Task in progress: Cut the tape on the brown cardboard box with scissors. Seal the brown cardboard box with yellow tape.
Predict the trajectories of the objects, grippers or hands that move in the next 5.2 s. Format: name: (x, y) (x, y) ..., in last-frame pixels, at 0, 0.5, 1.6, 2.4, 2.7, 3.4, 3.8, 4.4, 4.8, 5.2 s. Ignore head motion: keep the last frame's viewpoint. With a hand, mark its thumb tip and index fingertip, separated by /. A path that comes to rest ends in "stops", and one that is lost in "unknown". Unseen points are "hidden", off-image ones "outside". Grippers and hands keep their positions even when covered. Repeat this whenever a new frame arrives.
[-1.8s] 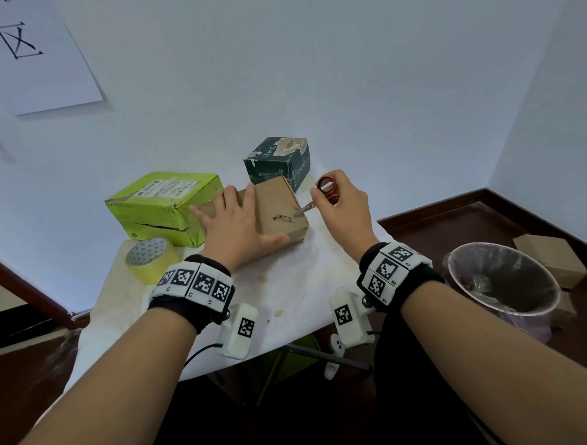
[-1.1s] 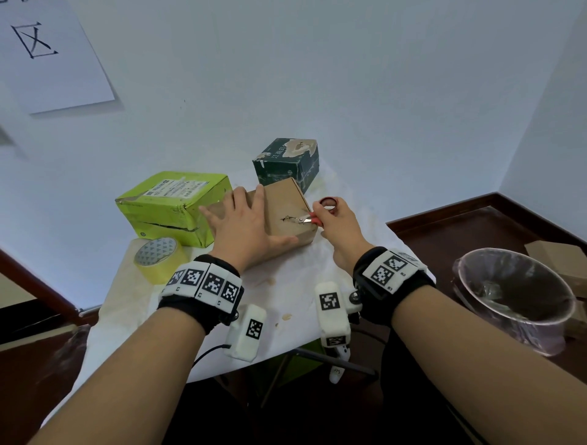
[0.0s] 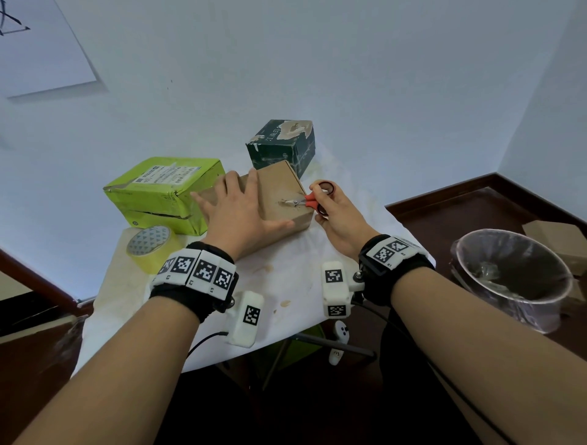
brown cardboard box: (267, 203) (266, 203) (272, 217) (266, 214) (258, 215) stops
red-handled scissors: (308, 201) (310, 200) (348, 184) (337, 217) stops
yellow tape roll: (153, 249) (153, 249) (153, 249) (153, 249) (153, 249) (149, 237) (126, 189) (237, 140) (260, 124) (283, 123)
left hand: (298, 218)/(252, 166) (297, 217)/(252, 166) (276, 192)/(278, 195) (267, 175)/(268, 180) (238, 199)/(240, 190) (181, 239)/(157, 239) (135, 206)/(132, 201) (245, 160)/(243, 157) (266, 140)/(266, 138) (290, 119)/(289, 119)
right hand: (314, 186)/(313, 186) (316, 185)/(314, 186) (355, 174)/(353, 177) (298, 183)/(306, 172) (270, 188)/(297, 177) (286, 174)/(295, 177) (250, 132)/(244, 125) (261, 124)/(252, 119) (279, 111)/(277, 108) (289, 110)/(285, 107)

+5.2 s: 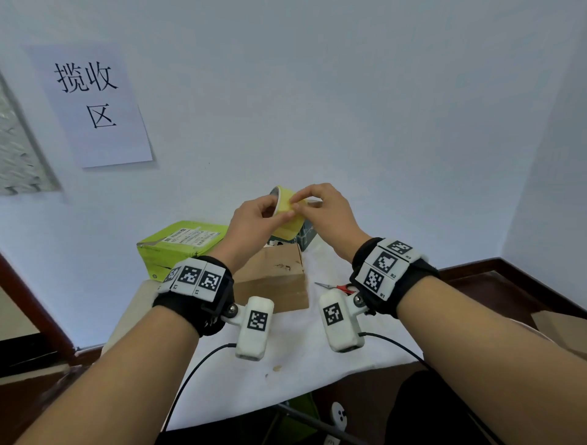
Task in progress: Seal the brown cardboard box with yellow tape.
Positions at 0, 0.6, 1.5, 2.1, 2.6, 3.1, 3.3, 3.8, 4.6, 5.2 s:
yellow tape roll: (287, 213) (286, 226) (264, 245) (251, 245) (258, 242) (267, 243) (268, 243) (280, 224) (289, 224) (282, 241)
left hand: (293, 208)/(294, 208) (289, 220)/(291, 218) (253, 228)/(267, 214) (244, 227)/(264, 211) (247, 227)/(268, 210) (255, 228)/(276, 212) (255, 229)/(277, 211) (256, 215)/(270, 201) (278, 218)/(281, 215) (266, 224)/(280, 216)
right hand: (294, 202)/(291, 199) (291, 212)/(283, 207) (263, 229)/(256, 233) (256, 241)/(248, 234) (250, 235)/(249, 229) (267, 242)/(259, 232) (268, 248)/(263, 232) (282, 239)/(279, 213) (287, 229)/(292, 211) (279, 233)/(274, 228)

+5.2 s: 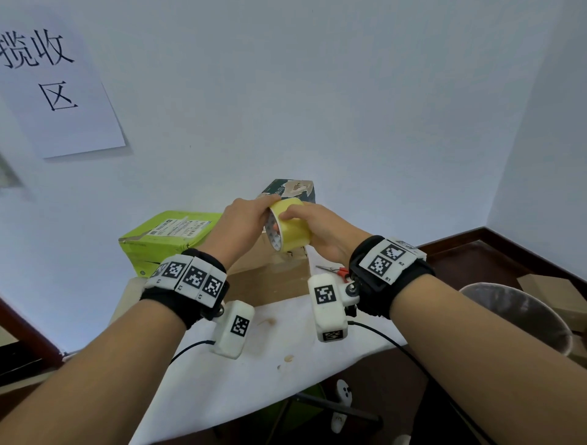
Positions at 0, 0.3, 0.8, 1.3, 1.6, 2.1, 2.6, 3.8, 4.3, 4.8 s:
yellow tape roll: (288, 225) (290, 221) (289, 225) (290, 226) (294, 224) (300, 219) (297, 217) (297, 219) (298, 217) (301, 215)
left hand: (265, 208)/(280, 198) (266, 204)/(281, 193) (268, 205)/(281, 194) (269, 208)/(282, 199) (269, 208)/(280, 195) (286, 211)/(289, 205) (285, 214)/(284, 215) (282, 218)/(282, 219) (285, 211)/(285, 212) (281, 219)/(282, 219)
right hand: (282, 216)/(275, 211) (286, 219)/(276, 210) (283, 208)/(277, 208) (290, 220)/(280, 210) (298, 226)/(286, 214) (299, 231)/(290, 208) (298, 230)/(292, 210) (298, 231)/(292, 218) (293, 227)/(291, 209) (300, 223)/(299, 217)

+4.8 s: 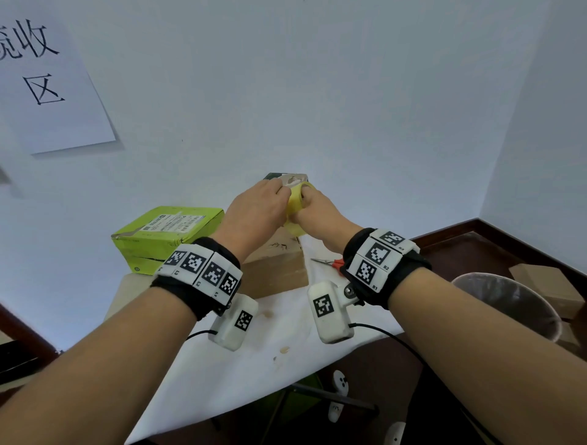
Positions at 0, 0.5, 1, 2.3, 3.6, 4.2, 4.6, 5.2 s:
yellow tape roll: (294, 208) (296, 211) (295, 213) (305, 265) (295, 292) stops
left hand: (274, 212)/(276, 212) (287, 207)/(281, 210) (277, 200)/(281, 204) (285, 214)/(284, 218) (273, 215)/(273, 218) (275, 222)/(275, 225) (276, 227)/(274, 229) (277, 230)/(274, 229)
right hand: (293, 217)/(292, 210) (285, 217)/(290, 208) (284, 212)/(304, 213) (283, 238)/(303, 244) (292, 261)/(284, 278) (292, 263)/(281, 277) (291, 266)/(282, 281) (294, 267)/(281, 283)

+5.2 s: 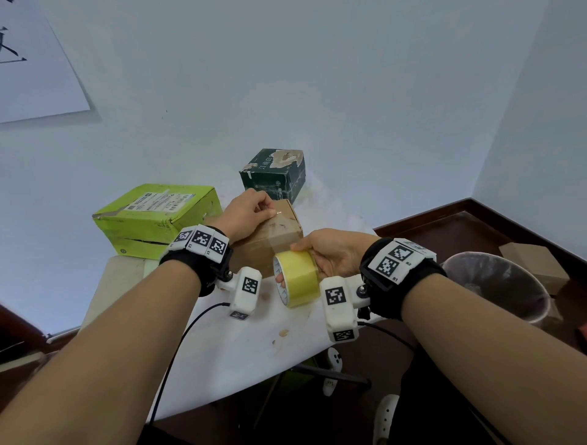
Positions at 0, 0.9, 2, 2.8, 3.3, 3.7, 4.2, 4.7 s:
red-handled scissors: hidden hidden hidden (333, 245) (291, 193) (283, 204) (289, 207) (289, 206)
yellow tape roll: (296, 277) (297, 280) (299, 277) (291, 276) (291, 276) (291, 276) (276, 277) (279, 279)
left hand: (274, 209)/(271, 208) (272, 224)/(284, 212) (279, 235)/(290, 219) (278, 235)/(289, 219) (278, 222)/(277, 195) (260, 245)/(267, 259) (277, 247)/(279, 253) (279, 249)/(281, 250)
right hand: (292, 248)/(279, 265) (293, 249)/(282, 263) (299, 236)/(299, 262) (335, 250)/(342, 241) (290, 204)/(286, 193) (283, 213)/(283, 205) (290, 216)/(292, 207) (290, 211)/(297, 213)

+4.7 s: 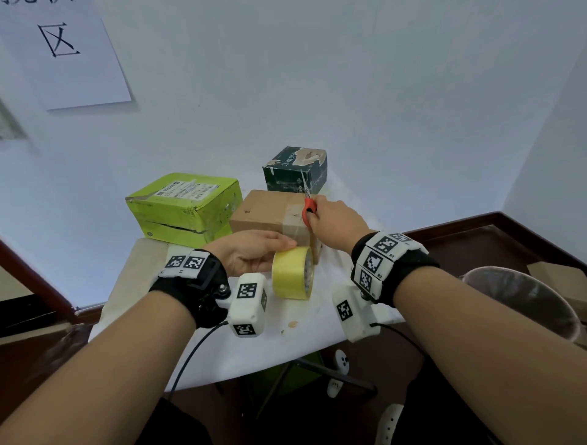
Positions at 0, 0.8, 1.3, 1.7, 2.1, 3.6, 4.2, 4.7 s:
red-handled scissors: (308, 203) (334, 228) (339, 236) (330, 237) (317, 235) (338, 231) (334, 250) (334, 250)
yellow tape roll: (293, 273) (292, 271) (291, 270) (290, 270) (288, 270) (225, 268) (207, 288) hidden
left hand: (295, 244)/(297, 245) (295, 244)/(300, 246) (295, 242)/(300, 245) (294, 242)/(298, 244) (292, 242)/(297, 246) (239, 243)/(240, 250) (227, 262)/(230, 254) (283, 249)/(279, 221)
right hand: (308, 208)/(316, 210) (316, 238)/(337, 245) (329, 247)/(345, 253) (323, 250)/(337, 256) (310, 249)/(319, 252) (333, 239)/(345, 245) (340, 218)/(334, 222) (294, 237)/(299, 217)

